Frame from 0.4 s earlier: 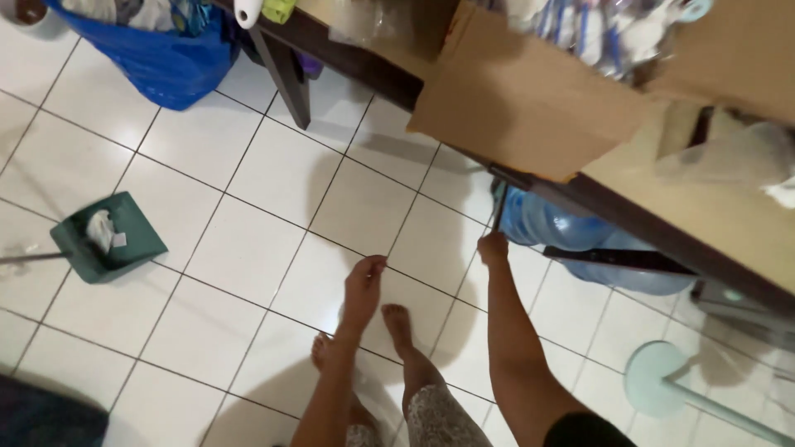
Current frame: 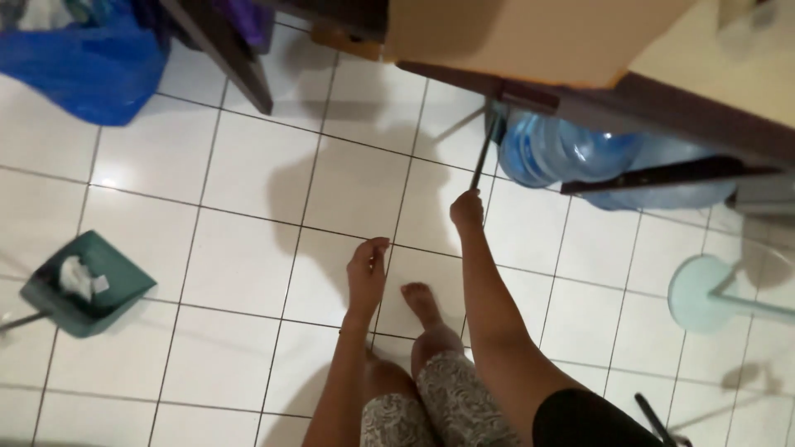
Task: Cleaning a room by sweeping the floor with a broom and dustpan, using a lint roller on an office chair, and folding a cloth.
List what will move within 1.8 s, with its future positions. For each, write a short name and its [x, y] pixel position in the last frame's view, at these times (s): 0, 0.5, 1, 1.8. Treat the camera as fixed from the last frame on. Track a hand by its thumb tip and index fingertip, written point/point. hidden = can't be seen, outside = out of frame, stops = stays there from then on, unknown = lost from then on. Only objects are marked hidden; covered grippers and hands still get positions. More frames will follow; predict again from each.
green broom with dark handle: [489, 140] [433, 151] [410, 153] [349, 145]
left hand: [379, 249]/[387, 240] [366, 290]/[373, 282] [354, 265]/[363, 255] [321, 380]/[325, 369]
right hand: [461, 203]/[476, 194] [433, 249]/[444, 227] [463, 259]/[463, 243] [393, 221]/[394, 206]

